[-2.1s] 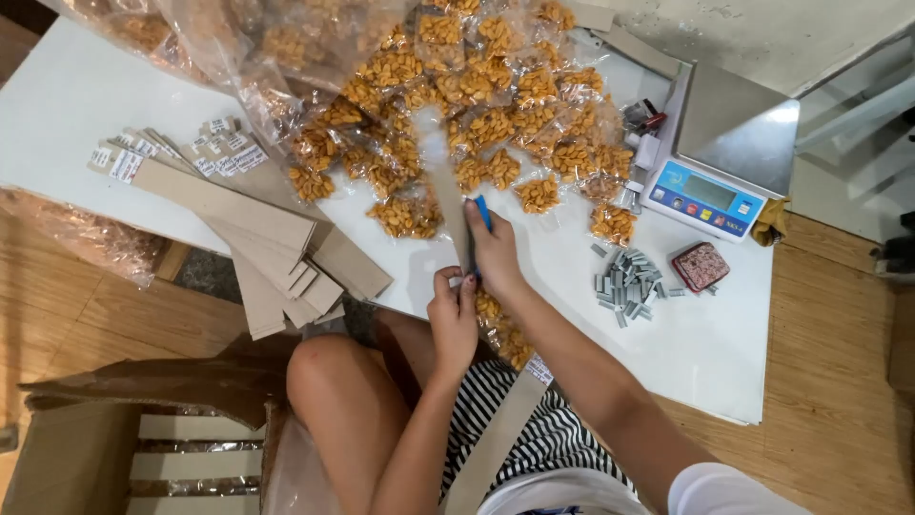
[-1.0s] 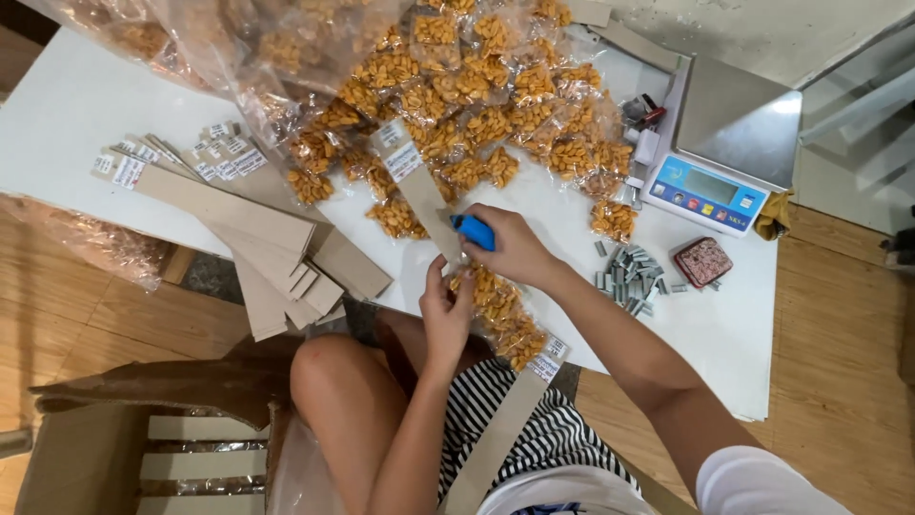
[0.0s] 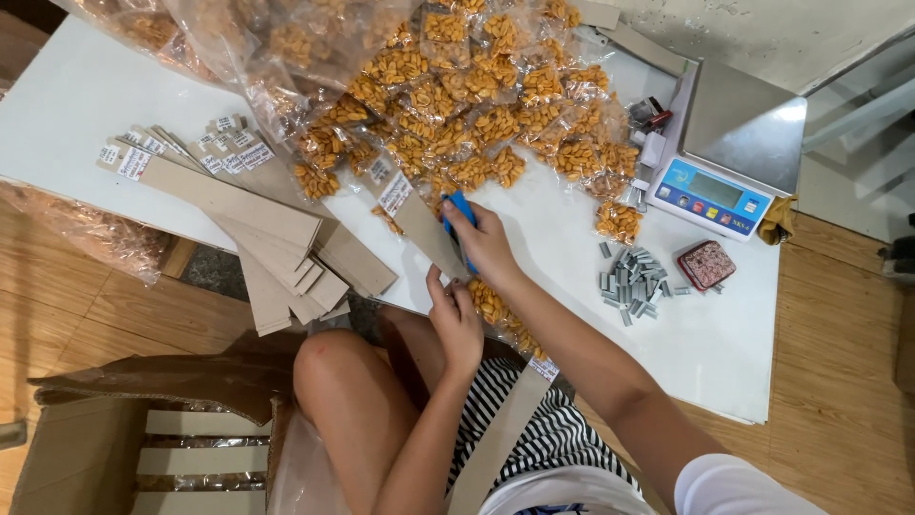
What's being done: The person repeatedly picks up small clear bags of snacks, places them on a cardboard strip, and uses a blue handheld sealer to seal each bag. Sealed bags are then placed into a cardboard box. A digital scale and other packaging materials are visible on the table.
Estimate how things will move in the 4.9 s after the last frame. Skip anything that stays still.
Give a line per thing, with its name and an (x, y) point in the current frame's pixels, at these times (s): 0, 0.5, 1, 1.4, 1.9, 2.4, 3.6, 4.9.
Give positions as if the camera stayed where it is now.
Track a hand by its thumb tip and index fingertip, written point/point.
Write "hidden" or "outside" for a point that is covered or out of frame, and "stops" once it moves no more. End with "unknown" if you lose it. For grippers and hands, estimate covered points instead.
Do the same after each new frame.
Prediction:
blue handheld stapler: (459, 222) (537, 191) (547, 218) (480, 189) (492, 202) (615, 191) (532, 201) (462, 169)
labeled cardboard strip for snack bags: (452, 265) (460, 259) (464, 254) (462, 254) (472, 262) (478, 267) stops
small clear snack bag: (618, 220) (618, 220) (618, 220) (618, 220) (618, 220) (605, 217) (496, 277) hidden
small clear snack bag: (506, 167) (506, 167) (506, 167) (506, 167) (506, 167) (506, 167) (515, 172) (482, 267)
left hand: (452, 289)/(441, 266) (456, 281)/(445, 257) (442, 266)/(445, 253) (464, 272)/(452, 259) (469, 282)/(457, 268) (473, 273)/(459, 255) (472, 263)/(456, 251) (451, 266)/(452, 260)
right hand: (439, 199)/(445, 227) (553, 189)/(553, 176) (523, 244)/(526, 214) (454, 198)/(472, 179) (468, 208)/(478, 207) (585, 208)/(612, 188) (546, 196)/(539, 188) (431, 175)/(450, 192)

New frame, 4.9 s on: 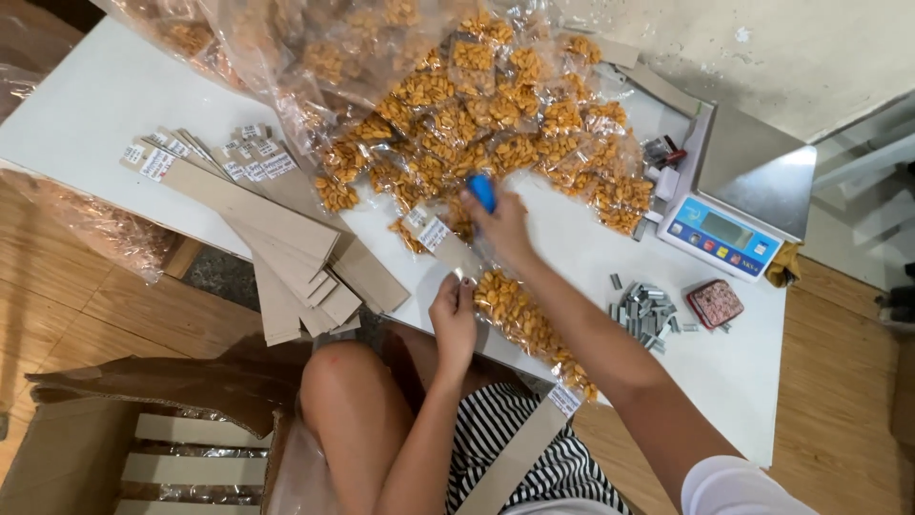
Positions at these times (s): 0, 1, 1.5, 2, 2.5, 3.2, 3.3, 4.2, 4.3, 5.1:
blue handheld stapler: (482, 193) (558, 251) (473, 255) (470, 213) (526, 217) (568, 238) (555, 237) (494, 234) (488, 234) (535, 226)
labeled cardboard strip for snack bags: (493, 293) (505, 298) (512, 304) (505, 312) (516, 310) stops
small clear snack bag: hidden (542, 224) (490, 289) (492, 301) (491, 291) hidden hidden hidden hidden hidden
small clear snack bag: hidden (502, 211) (502, 211) (502, 211) (510, 220) (549, 233) stops
left hand: (463, 286)/(464, 281) (463, 283)/(457, 265) (470, 280)/(458, 260) (469, 283)/(456, 271) (465, 280)/(465, 270) (454, 281)/(443, 265) (444, 279)/(444, 265) (441, 283)/(444, 267) (452, 283)/(446, 266) (472, 311)/(472, 300)
right hand: (451, 196)/(469, 214) (563, 253)/(557, 235) (468, 268)/(458, 244) (454, 197)/(456, 223) (524, 230)/(524, 203) (533, 265)/(543, 242) (525, 272)/(530, 246) (477, 259)/(486, 228) (473, 258)/(481, 232) (535, 193)/(513, 203)

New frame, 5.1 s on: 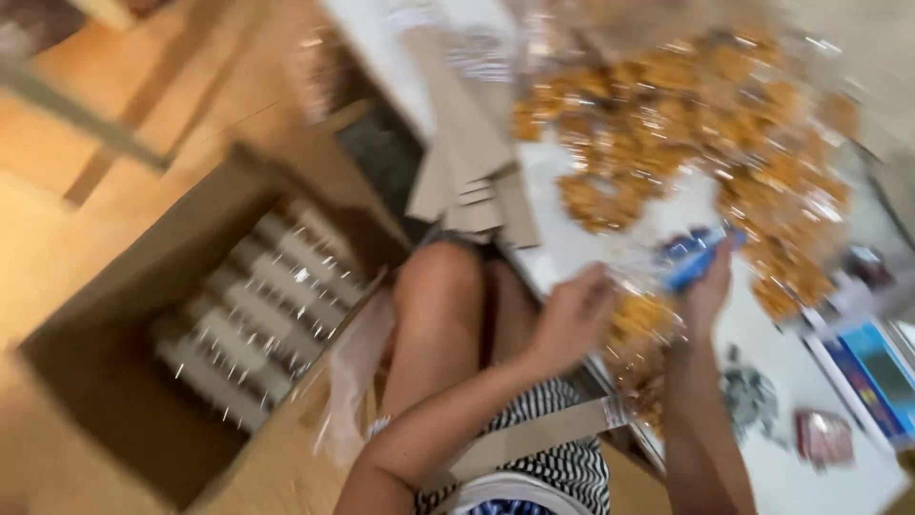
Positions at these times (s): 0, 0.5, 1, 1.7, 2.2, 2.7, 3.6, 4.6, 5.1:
blue handheld stapler: (696, 260) (656, 292) (654, 300) (829, 221) (739, 234) (759, 257) (652, 340) (646, 288) (682, 284)
labeled cardboard strip for snack bags: (639, 322) (327, 363) (191, 412) hidden hidden hidden hidden hidden hidden
labeled cardboard strip for snack bags: (536, 435) (536, 435) (536, 435) (536, 435) (536, 435) (515, 341) (615, 198) (589, 191) (612, 191)
small clear snack bag: (706, 274) (706, 274) (706, 274) (706, 274) (706, 274) (706, 274) (598, 364) (594, 351) (601, 341)
left hand: (613, 296)/(618, 287) (240, 444)/(242, 397) (201, 490)/(215, 491) unknown
right hand: (720, 229)/(687, 227) (677, 258)/(651, 267) (677, 269)/(652, 275) (790, 232)/(839, 203) (720, 254)/(738, 215) (737, 271)/(752, 238) (633, 345)/(646, 321) (641, 274)/(640, 270) (659, 271)/(685, 272)

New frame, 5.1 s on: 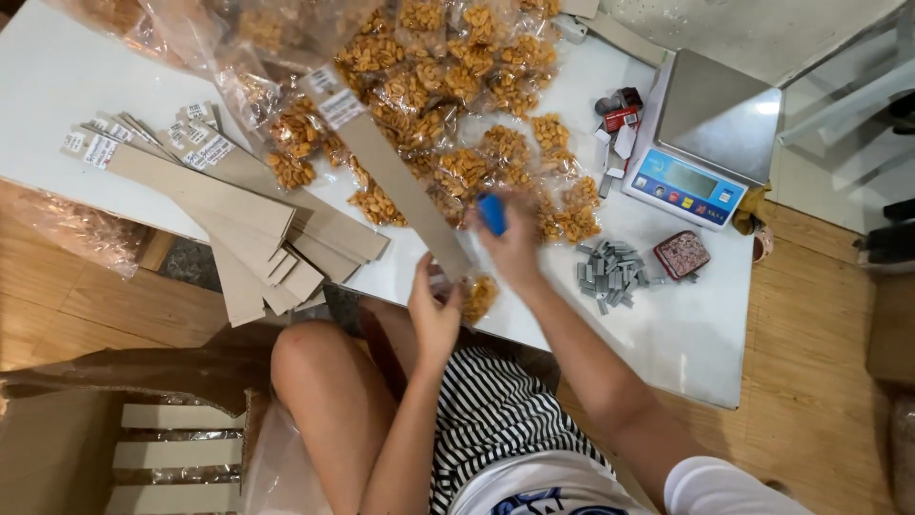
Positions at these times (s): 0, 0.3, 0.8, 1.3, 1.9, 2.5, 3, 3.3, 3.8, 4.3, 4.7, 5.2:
blue handheld stapler: (492, 215) (552, 210) (480, 232) (472, 213) (523, 233) (461, 207) (569, 175) (528, 223) (460, 217) (538, 171) (562, 171) (514, 216)
labeled cardboard strip for snack bags: (389, 175) (391, 187) (393, 167) (439, 184) (398, 205) (427, 197) (421, 217) (419, 216) (427, 208) (429, 226) stops
left hand: (460, 281)/(430, 252) (437, 266)/(424, 247) (442, 277)/(433, 259) (456, 283)/(447, 263) (417, 274)/(431, 260) (460, 282)/(447, 267) (460, 275)/(437, 251) (421, 269)/(436, 252) (451, 276)/(439, 262) (455, 273)/(441, 257) (449, 270)/(427, 255) (415, 264)/(426, 247)
right hand: (467, 217)/(488, 203) (510, 231)/(529, 205) (460, 260)/(472, 227) (458, 200)/(456, 226) (490, 268)/(499, 224) (451, 194)/(450, 221) (547, 188)/(565, 171) (499, 261)/(506, 218) (436, 199)/(439, 208) (529, 176)/(546, 155) (555, 192)/(569, 170) (494, 251)/(498, 215)

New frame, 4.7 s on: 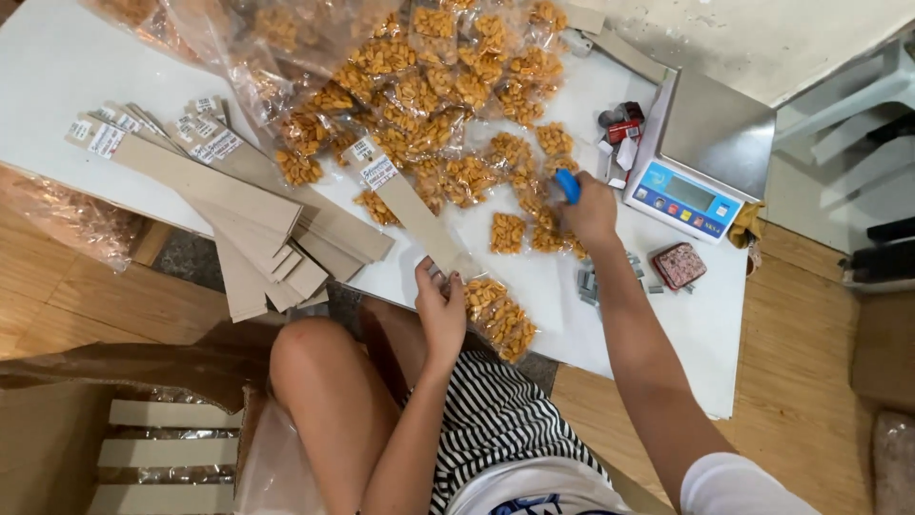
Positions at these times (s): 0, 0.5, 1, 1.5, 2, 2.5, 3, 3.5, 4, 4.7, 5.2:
blue handheld stapler: (566, 186) (523, 228) (463, 211) (510, 249) (481, 263) (519, 247) (491, 248) (506, 245) (449, 220) (494, 167) (488, 225)
labeled cardboard strip for snack bags: (433, 233) (434, 236) (441, 242) (451, 259) (413, 262) (426, 260) (426, 263) (429, 258) (427, 257) (444, 270) (450, 263)
small clear snack bag: (506, 232) (506, 232) (506, 232) (506, 232) (470, 245) (467, 246) (453, 249) (462, 258) (459, 294) (471, 289) hidden
left hand: (454, 279)/(432, 263) (422, 271)/(433, 255) (461, 281)/(447, 265) (462, 285)/(448, 272) (435, 284)/(415, 274) (440, 282)/(426, 269) (441, 281)/(426, 264) (429, 276)/(427, 269) (437, 279)/(426, 265) (446, 283)/(444, 279) (418, 277)/(436, 264)
right hand: (559, 206)/(573, 185) (501, 261)/(507, 226) (454, 201)/(454, 223) (500, 260)/(506, 235) (474, 281)/(481, 249) (497, 266)/(506, 235) (477, 255)/(480, 237) (484, 267)/(486, 239) (438, 246)/(436, 210) (488, 176)/(504, 146) (487, 252)/(473, 219)

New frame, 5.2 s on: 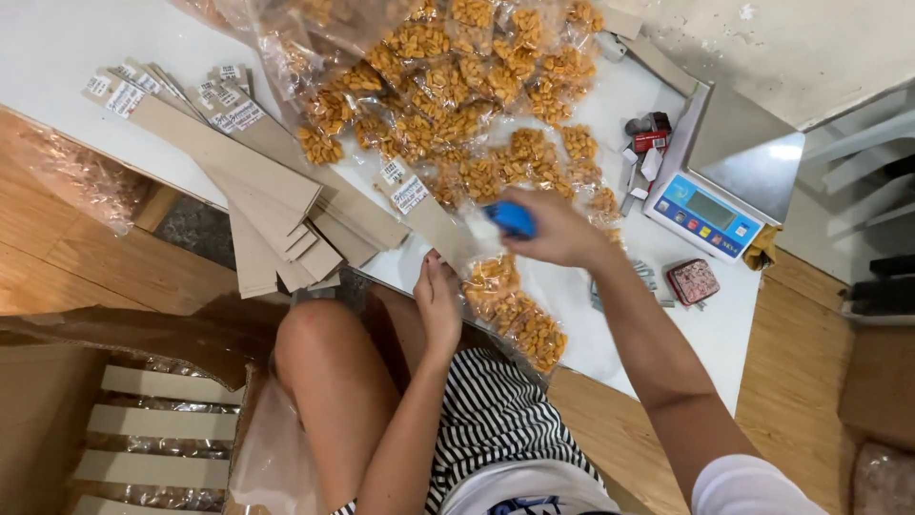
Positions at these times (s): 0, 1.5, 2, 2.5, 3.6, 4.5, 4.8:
blue handheld stapler: (509, 219) (476, 217) (446, 204) (535, 199) (466, 203) (464, 212) (449, 198)
labeled cardboard strip for snack bags: (463, 255) (484, 275) (475, 285) (493, 288) (491, 300) (505, 302) (492, 306)
small clear snack bag: hidden hidden hidden (493, 218) (493, 218) (478, 270) (477, 285)
left hand: (429, 265)/(448, 253) (455, 270)/(447, 257) (459, 274)/(441, 268) (470, 269)/(453, 253) (459, 270)/(450, 260) stops
right hand: (505, 247)/(494, 211) (463, 250)/(461, 208) (429, 196)/(437, 224) (525, 215)/(539, 189) (450, 194)/(453, 220) (457, 235)/(457, 197) (426, 181)/(430, 210)

